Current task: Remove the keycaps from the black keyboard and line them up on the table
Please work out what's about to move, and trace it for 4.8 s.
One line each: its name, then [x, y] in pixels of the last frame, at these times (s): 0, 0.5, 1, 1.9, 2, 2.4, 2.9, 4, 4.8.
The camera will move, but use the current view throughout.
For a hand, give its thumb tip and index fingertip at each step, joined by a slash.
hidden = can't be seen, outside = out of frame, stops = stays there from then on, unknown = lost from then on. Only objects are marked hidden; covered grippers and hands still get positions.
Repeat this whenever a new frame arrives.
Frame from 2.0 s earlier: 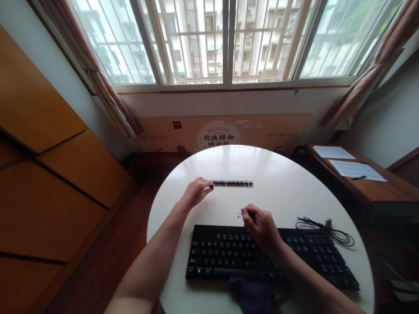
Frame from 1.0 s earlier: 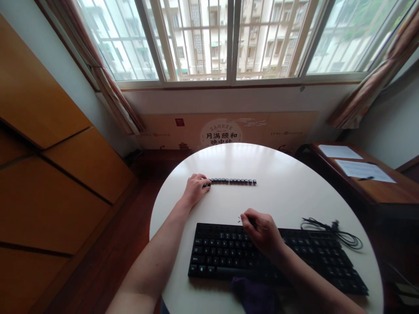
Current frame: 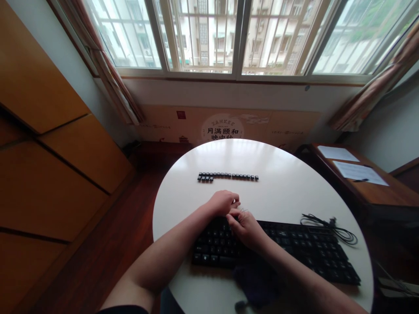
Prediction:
wire keycap puller: [236, 216] [249, 213] [262, 207] [261, 211] [261, 211] [261, 212] [255, 214] [254, 216] [275, 210]
black keycap: hidden [233, 224] [248, 209] [216, 179] [216, 180] [214, 178] hidden [217, 181] [217, 181]
black keycap: hidden hidden hidden hidden hidden hidden hidden [239, 220] [247, 202]
left hand: [239, 204]/[237, 206] [239, 203]/[237, 205] [250, 215]/[251, 211] [216, 181]/[220, 180] [216, 181]/[219, 180] [214, 180]/[216, 177] [218, 176]/[217, 178] [238, 206]/[231, 210] [243, 204]/[246, 199]
right hand: [227, 218]/[230, 229] [241, 208]/[242, 223] [253, 203]/[253, 214] [252, 207]/[256, 217] [252, 207]/[256, 218] [252, 208]/[256, 218] [244, 211]/[249, 224] [244, 211]/[245, 224] [264, 203]/[265, 214]

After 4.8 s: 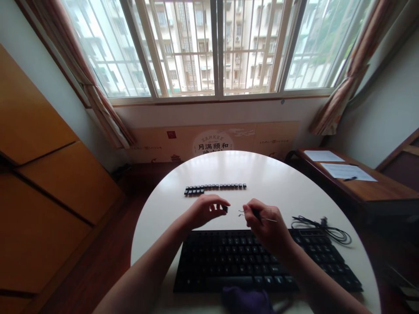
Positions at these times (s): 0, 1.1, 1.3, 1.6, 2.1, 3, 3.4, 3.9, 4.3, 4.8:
wire keycap puller: [256, 215] [252, 219] [251, 219] [251, 220] [237, 226] [247, 216] [250, 218] [259, 214] [270, 215] [268, 218]
black keycap: [225, 208] [206, 192] stops
black keycap: hidden hidden hidden hidden hidden [234, 224] [237, 221] [247, 215] [216, 190] [211, 191]
left hand: [227, 213]/[230, 208] [206, 192]/[209, 190] [206, 193]/[209, 190] [208, 192]/[209, 188] [230, 216]/[222, 219] [236, 215]/[237, 214] [243, 224]/[241, 221] [246, 215]/[248, 212] [213, 191]/[218, 190] [209, 192]/[213, 193]
right hand: [244, 208]/[247, 221] [242, 213]/[248, 226] [241, 214]/[249, 226] [241, 214]/[247, 225] [227, 226]/[230, 237] [236, 213]/[237, 224] [241, 214]/[242, 224] [250, 210]/[252, 219] [259, 210]/[265, 222] [256, 215]/[261, 226]

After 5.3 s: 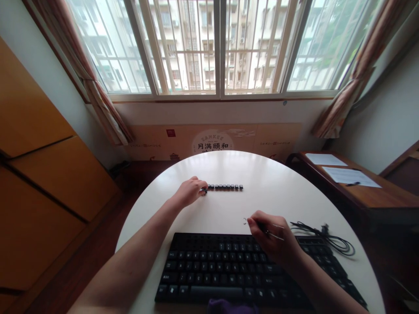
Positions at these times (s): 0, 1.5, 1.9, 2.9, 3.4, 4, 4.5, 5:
wire keycap puller: [261, 227] [255, 227] [258, 221] [262, 220] [262, 221] [259, 226] [246, 232] [243, 239]
black keycap: hidden [234, 232] [242, 225] [212, 193] stops
left hand: [203, 192]/[206, 191] [235, 212]/[231, 213] [243, 230]/[244, 223] [210, 197]/[215, 196] [208, 193]/[212, 191] [216, 195]/[220, 193] [235, 219]/[229, 223] [235, 220]/[229, 223]
right hand: [249, 222]/[256, 234] [241, 221]/[246, 236] [246, 217]/[247, 228] [249, 213]/[255, 229] [249, 215]/[254, 229] [244, 221]/[251, 237] [234, 230]/[237, 243] [232, 235]/[235, 250]

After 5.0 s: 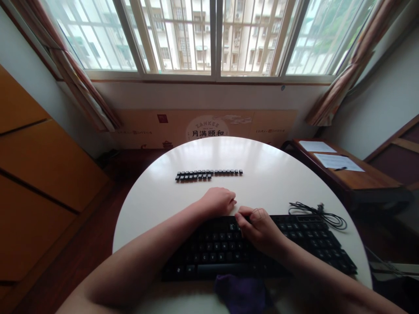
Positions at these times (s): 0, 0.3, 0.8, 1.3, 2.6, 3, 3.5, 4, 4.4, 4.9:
wire keycap puller: [247, 219] [266, 209] [270, 205] [273, 199] [272, 202] [273, 202] [253, 209] [246, 225] [272, 203] [279, 205]
black keycap: hidden [240, 215] [250, 206] [231, 193] [212, 176] stops
black keycap: hidden hidden hidden hidden hidden hidden hidden hidden [248, 212] [256, 203]
left hand: [236, 203]/[229, 206] [235, 203]/[229, 206] [251, 210]/[251, 206] [230, 195]/[236, 195] [213, 177]/[216, 175] [218, 174]/[217, 170] [236, 198]/[229, 203] [234, 200]/[228, 205] [236, 200]/[229, 205] [256, 210]/[261, 206]
right hand: [236, 216]/[239, 230] [251, 202]/[254, 221] [256, 198]/[259, 213] [261, 192]/[265, 207] [259, 197]/[264, 209] [259, 197]/[265, 210] [242, 208]/[248, 221] [238, 224]/[249, 232] [257, 197]/[263, 214] [266, 200]/[265, 212]

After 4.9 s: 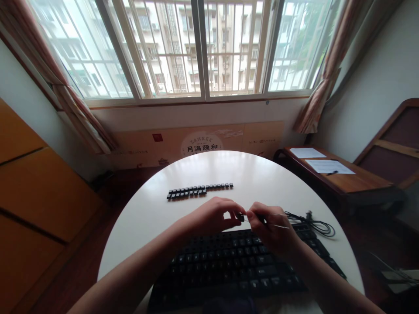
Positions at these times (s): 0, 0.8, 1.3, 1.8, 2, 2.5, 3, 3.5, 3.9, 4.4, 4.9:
wire keycap puller: [261, 218] [267, 205] [265, 206] [266, 210] [253, 216] [248, 223] [250, 231] [269, 216] [273, 214] stops
black keycap: [241, 217] [212, 183] [208, 191] stops
black keycap: hidden hidden hidden hidden hidden hidden hidden [248, 221] [247, 215] [217, 189] [214, 189]
left hand: [241, 224]/[245, 221] [210, 184]/[213, 183] [207, 193]/[209, 190] [212, 184]/[211, 184] [230, 197]/[221, 203] [240, 225]/[233, 227] [239, 224]/[232, 227] [253, 219]/[254, 218] [249, 223]/[254, 215] [217, 193]/[219, 190] [214, 192]/[215, 189]
right hand: [247, 214]/[249, 226] [255, 199]/[258, 213] [254, 200]/[258, 214] [251, 204]/[258, 219] [241, 217]/[251, 228] [237, 222]/[242, 235] [237, 231]/[244, 244] [258, 209]/[262, 224] [262, 207]/[266, 221] [264, 206]/[269, 221] [264, 206]/[269, 221]

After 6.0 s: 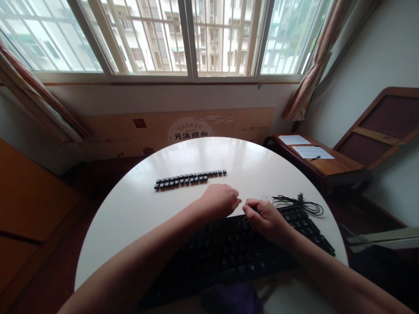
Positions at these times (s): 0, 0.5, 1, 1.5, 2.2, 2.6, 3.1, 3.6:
wire keycap puller: [254, 208] [249, 222] [266, 204] [274, 202] stops
black keycap: hidden hidden [243, 211] [245, 201] [210, 177] stops
left hand: [239, 202]/[230, 207] [238, 204]/[229, 211] [250, 206]/[248, 204] [245, 208]/[249, 199] [211, 178]/[211, 176] stops
right hand: [242, 207]/[250, 220] [238, 220]/[248, 232] [254, 198]/[257, 215] [262, 194]/[267, 208] stops

